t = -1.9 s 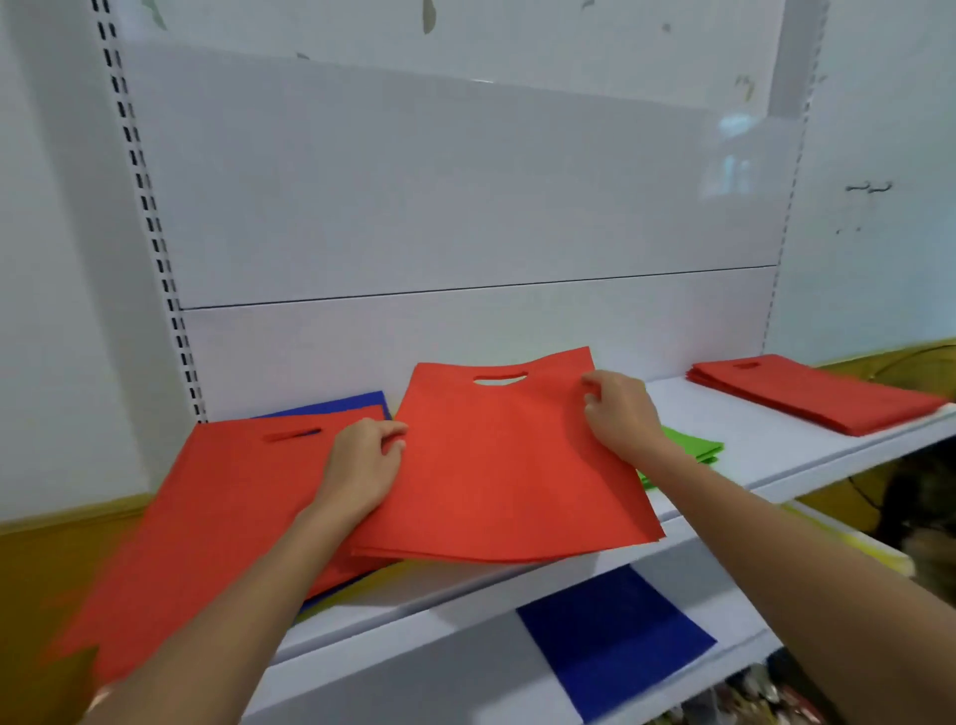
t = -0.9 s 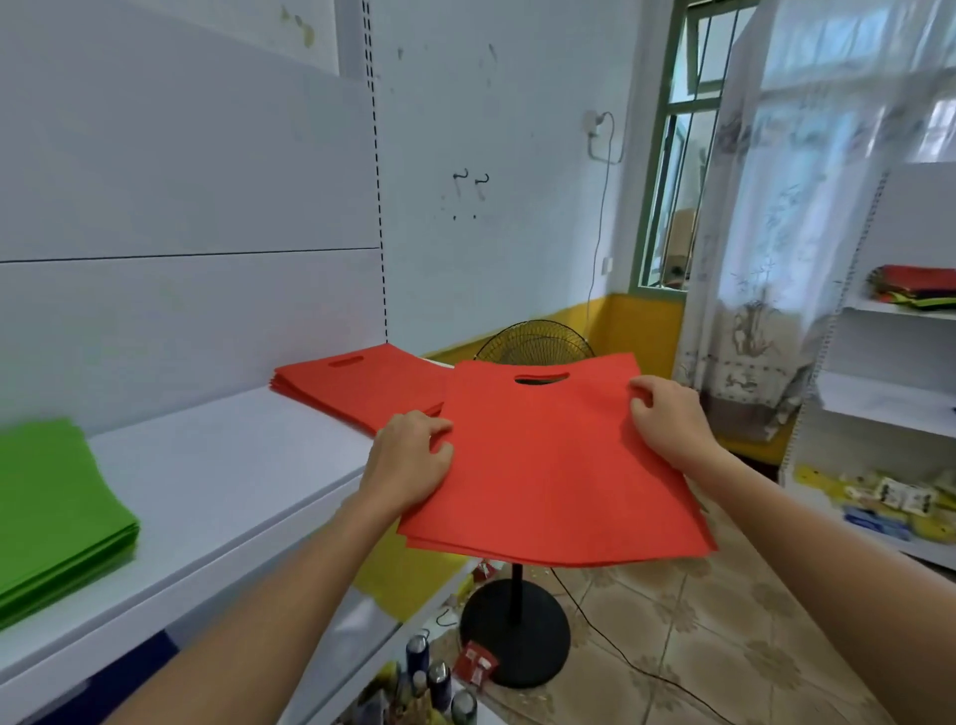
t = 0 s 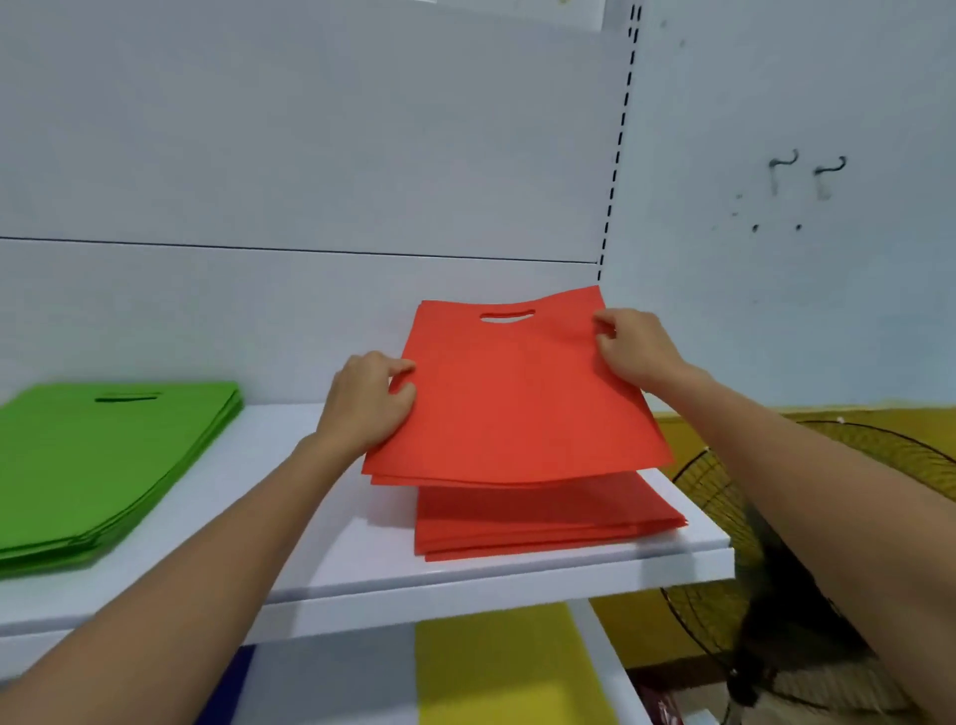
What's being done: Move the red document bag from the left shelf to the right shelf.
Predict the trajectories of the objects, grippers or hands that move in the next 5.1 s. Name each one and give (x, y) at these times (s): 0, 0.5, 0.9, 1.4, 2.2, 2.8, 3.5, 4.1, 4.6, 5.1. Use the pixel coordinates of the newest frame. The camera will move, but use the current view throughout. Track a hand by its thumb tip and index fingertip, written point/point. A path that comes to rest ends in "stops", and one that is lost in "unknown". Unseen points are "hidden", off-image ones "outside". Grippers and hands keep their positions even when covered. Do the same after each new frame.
red document bag: (514, 389) (513, 464) (518, 466) (470, 429) stops
left hand: (404, 382)/(414, 361) (444, 473)/(433, 448) (433, 455)/(411, 432) outside outside outside outside outside outside outside
right hand: (612, 334)/(606, 338) (595, 437)/(587, 435) (591, 424)/(597, 414) (118, 402)/(124, 370) outside outside outside outside outside outside

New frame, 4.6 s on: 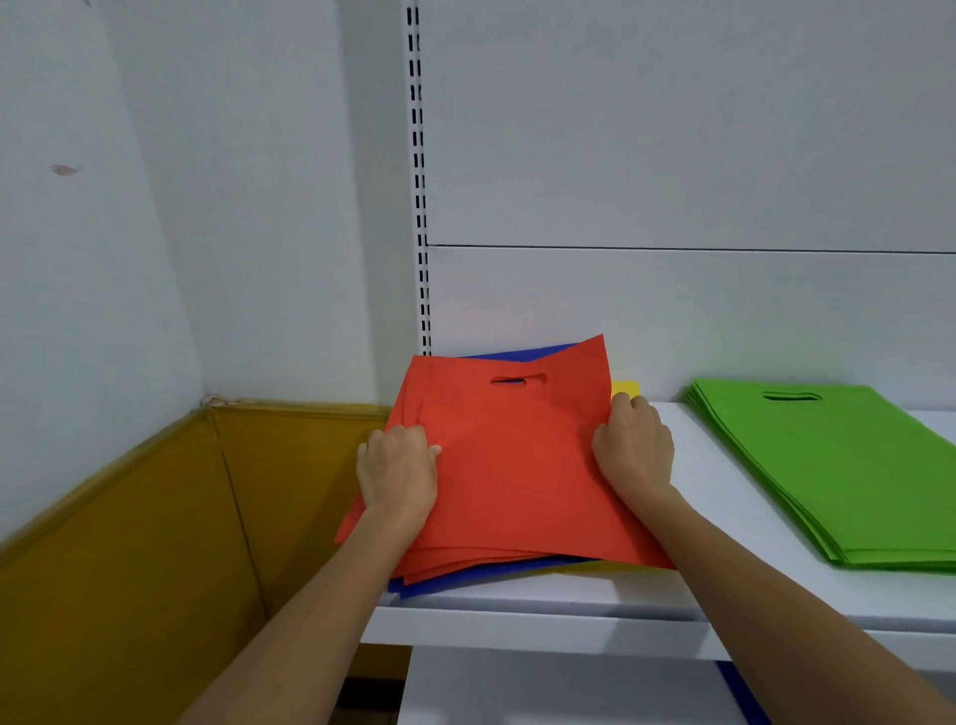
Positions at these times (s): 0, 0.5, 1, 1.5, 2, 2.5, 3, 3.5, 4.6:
red document bag: (521, 460) (526, 451) (520, 455) (520, 456) (568, 418) (667, 454) (524, 476) (510, 443) outside
left hand: (433, 435)/(417, 436) (433, 443)/(416, 414) (431, 437)/(408, 432) (430, 436)/(411, 420) (458, 386)/(449, 372) (556, 403)/(559, 387) (419, 446)/(422, 431) (394, 429)/(402, 413) outside
right hand: (619, 424)/(620, 419) (620, 419)/(625, 405) (618, 420)/(619, 421) (608, 412)/(614, 408) (662, 361)/(665, 339) (778, 410)/(771, 403) (609, 422)/(611, 412) (589, 398)/(598, 376) outside

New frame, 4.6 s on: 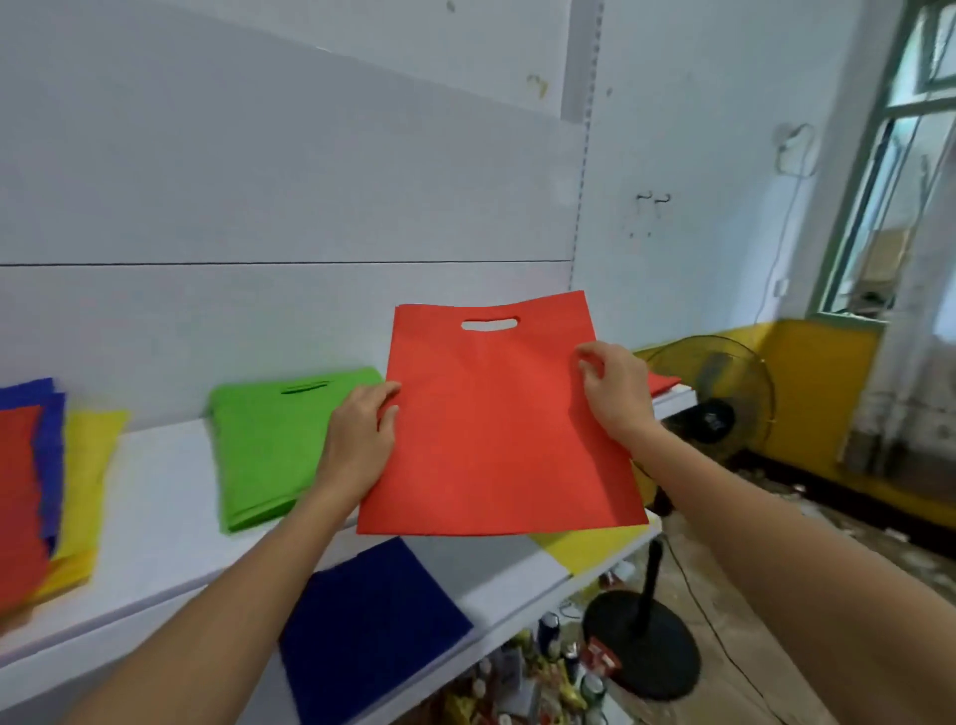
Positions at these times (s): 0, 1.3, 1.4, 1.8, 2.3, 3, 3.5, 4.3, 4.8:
red document bag: (497, 422) (629, 329) (618, 328) (602, 369) (575, 371) stops
left hand: (389, 407)/(394, 382) (569, 319)/(570, 310) (562, 322)/(560, 312) (558, 359)/(552, 361) (536, 371)/(520, 366) (47, 649)/(11, 595) outside outside outside
right hand: (585, 363)/(579, 348) (671, 300)/(664, 299) (650, 299)/(644, 299) (617, 344)/(613, 348) (590, 339)/(580, 333) (214, 454)/(169, 423) outside outside/(29, 463) outside/(33, 470)

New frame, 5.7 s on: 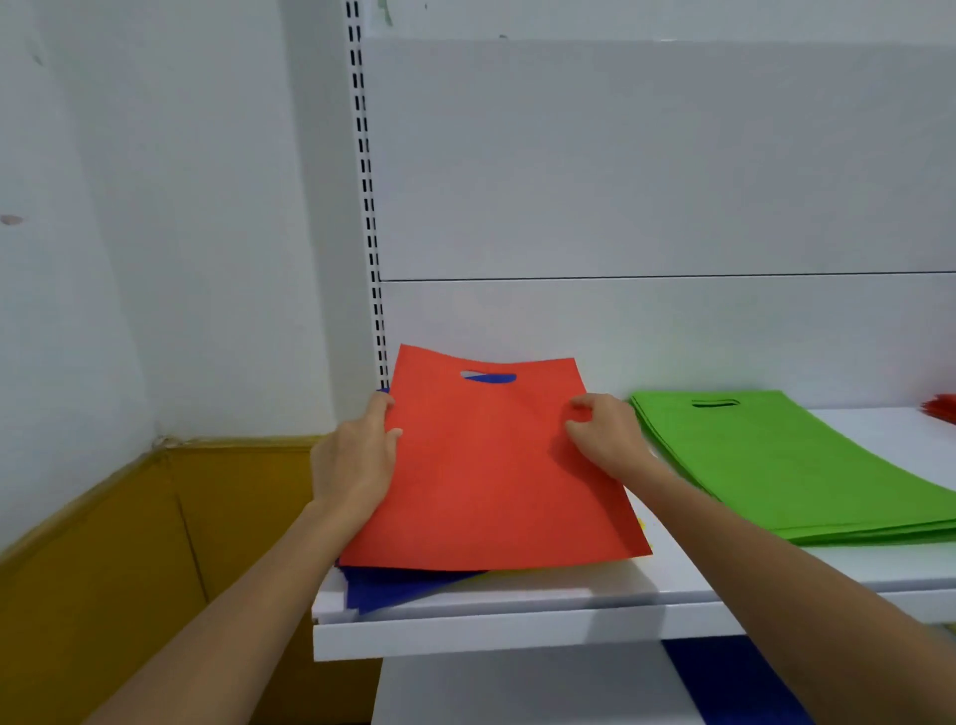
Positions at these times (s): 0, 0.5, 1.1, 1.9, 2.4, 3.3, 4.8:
red document bag: (490, 463) (776, 460) outside outside outside stops
left hand: (397, 415)/(386, 396) (677, 422)/(674, 396) outside outside outside outside (403, 463)/(399, 444)
right hand: (578, 421)/(568, 399) (941, 424)/(917, 387) outside outside outside outside (561, 414)/(557, 399)

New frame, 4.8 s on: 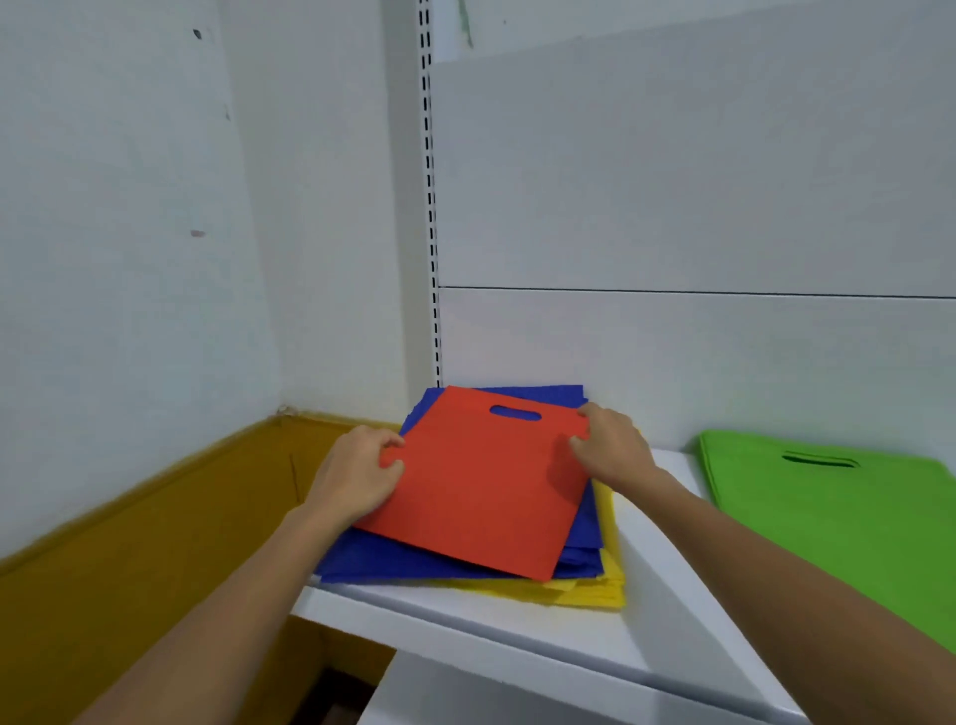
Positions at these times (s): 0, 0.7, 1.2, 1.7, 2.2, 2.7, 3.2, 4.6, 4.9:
red document bag: (485, 478) (484, 475) (477, 465) (449, 464) (636, 484) hidden hidden outside outside
left hand: (398, 455)/(404, 438) (440, 483)/(414, 452) (400, 462)/(377, 456) (370, 442)/(364, 421) (519, 439)/(530, 406) outside unknown
right hand: (578, 437)/(584, 421) (560, 465)/(584, 466) (574, 466)/(572, 452) (560, 437)/(549, 402) (796, 471)/(789, 427) unknown

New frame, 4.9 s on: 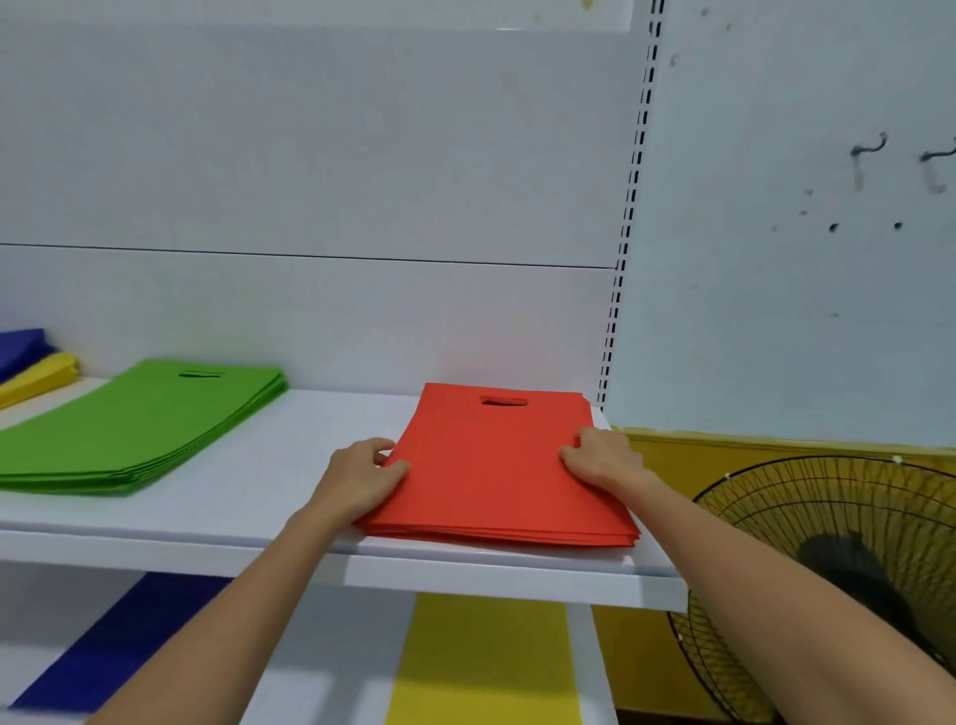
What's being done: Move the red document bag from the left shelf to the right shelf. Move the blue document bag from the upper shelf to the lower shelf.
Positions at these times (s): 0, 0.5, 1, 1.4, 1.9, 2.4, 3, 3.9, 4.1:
red document bag: (502, 460) (482, 458) hidden hidden hidden hidden hidden hidden hidden
blue document bag: (18, 348) (18, 348) (18, 348) (18, 348) (18, 348) outside outside outside outside
left hand: (403, 457)/(398, 439) (36, 480)/(59, 448) outside outside outside outside outside outside outside
right hand: (565, 447)/(577, 451) (213, 386)/(240, 367) outside outside outside outside outside outside outside

